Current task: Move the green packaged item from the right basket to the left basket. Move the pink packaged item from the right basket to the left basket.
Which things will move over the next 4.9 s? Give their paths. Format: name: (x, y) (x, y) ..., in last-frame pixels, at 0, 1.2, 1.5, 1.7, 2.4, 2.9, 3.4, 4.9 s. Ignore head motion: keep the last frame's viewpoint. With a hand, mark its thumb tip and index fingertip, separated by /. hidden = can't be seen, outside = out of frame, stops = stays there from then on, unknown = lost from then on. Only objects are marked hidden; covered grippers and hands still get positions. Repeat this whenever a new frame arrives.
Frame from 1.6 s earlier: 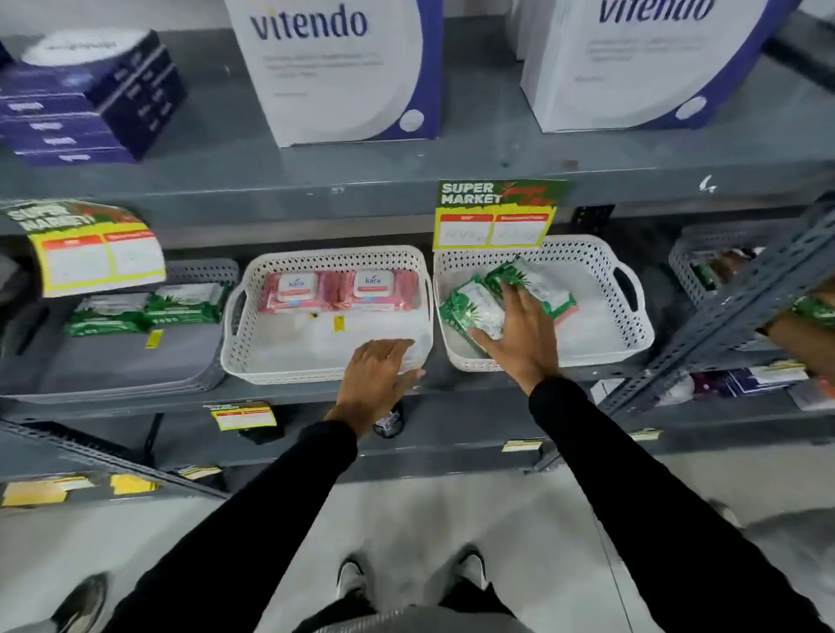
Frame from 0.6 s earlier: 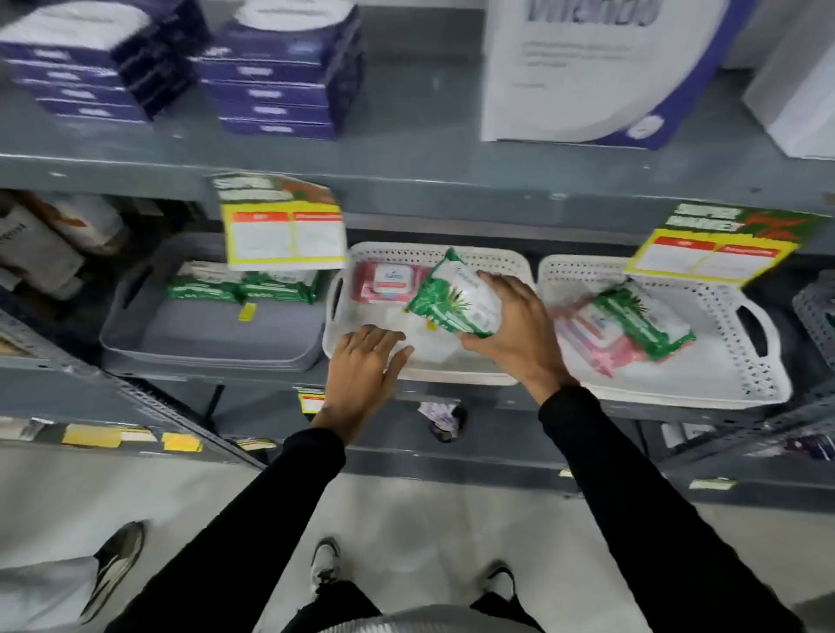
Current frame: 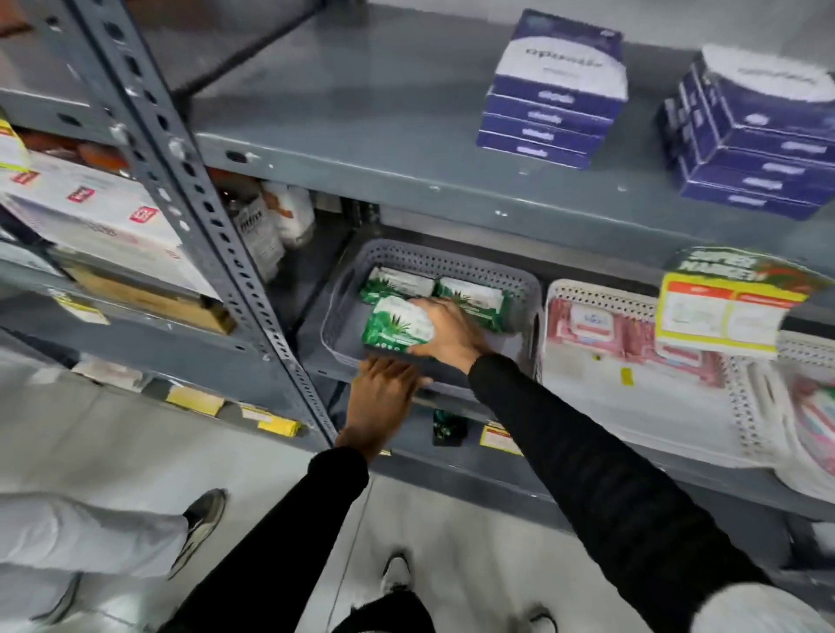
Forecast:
green wipes pack: hidden outside outside outside (491, 322) (461, 331) (470, 337) (470, 337)
pink Kara wipes pack: (817, 420) (817, 420) (817, 420) (817, 420) (817, 420) (817, 420) (817, 420) (588, 362)
left hand: (419, 376)/(415, 377) (759, 475)/(730, 460) (752, 463)/(732, 459) (753, 463)/(730, 451) (474, 378)/(467, 371) (467, 380)/(457, 385) (690, 441)/(675, 419) (617, 425)/(594, 425)
right hand: (409, 349)/(414, 299) outside outside outside (494, 350)/(509, 303) (456, 358)/(474, 303) (713, 396)/(752, 354) (591, 393)/(599, 337)

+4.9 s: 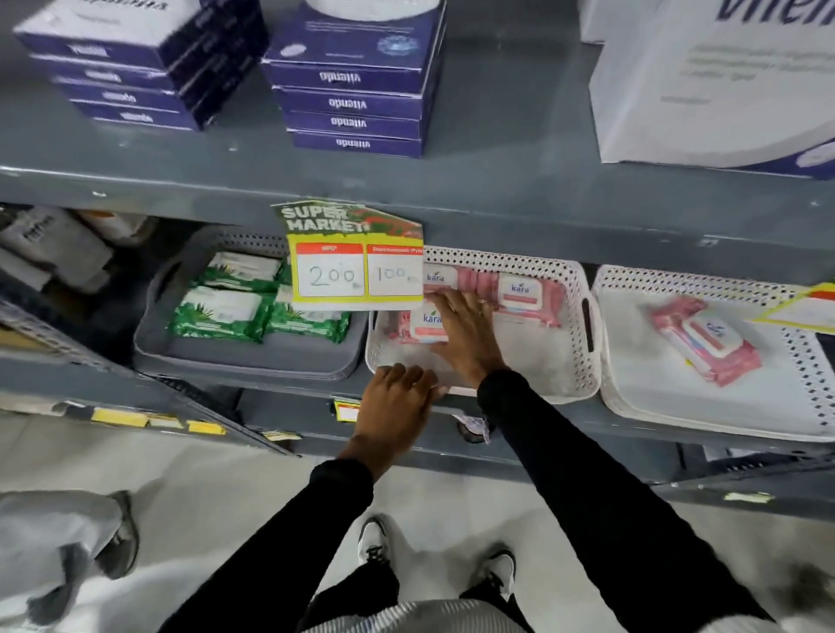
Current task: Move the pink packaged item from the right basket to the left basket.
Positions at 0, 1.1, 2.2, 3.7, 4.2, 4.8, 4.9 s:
pink Kara wipes pack: (706, 339) (703, 333) (513, 332) (515, 341) stops
left hand: (438, 383)/(426, 385) (580, 395)/(560, 397) (482, 364)/(472, 356) (447, 345)/(442, 312) (441, 301)/(448, 279) (448, 340)/(445, 311) (443, 359)/(439, 318)
right hand: (430, 353)/(429, 297) (683, 338)/(714, 316) (494, 352)/(534, 293) (498, 354)/(518, 311) (523, 324)/(526, 288) (500, 355)/(510, 314) (503, 367)/(509, 319)

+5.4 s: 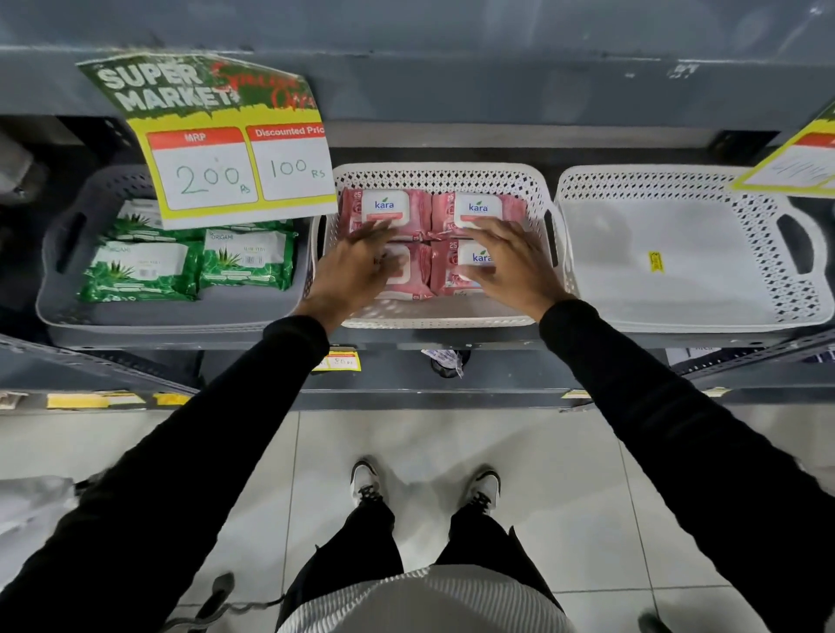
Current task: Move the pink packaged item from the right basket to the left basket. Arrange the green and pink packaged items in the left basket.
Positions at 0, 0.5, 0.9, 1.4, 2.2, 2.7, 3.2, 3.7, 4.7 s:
green wipes pack: (247, 258) (247, 258) (247, 258) (234, 256) (245, 273) stops
pink Kara wipes pack: (472, 265) (472, 266) (489, 267) stops
left hand: (401, 253)/(395, 221) (403, 232)/(401, 204) (375, 220)/(373, 213) (180, 264)/(176, 227) (158, 300)/(162, 240) (164, 297)/(165, 244) (153, 232)/(163, 199) (158, 234)/(168, 207) (149, 219)/(159, 194)
right hand: (461, 261)/(471, 223) (460, 236)/(473, 202) (409, 223)/(421, 199) (221, 256)/(240, 213) (230, 293)/(232, 241) (216, 291)/(230, 244) (247, 236)/(236, 195) (262, 238)/(243, 207) (204, 228)/(229, 194)

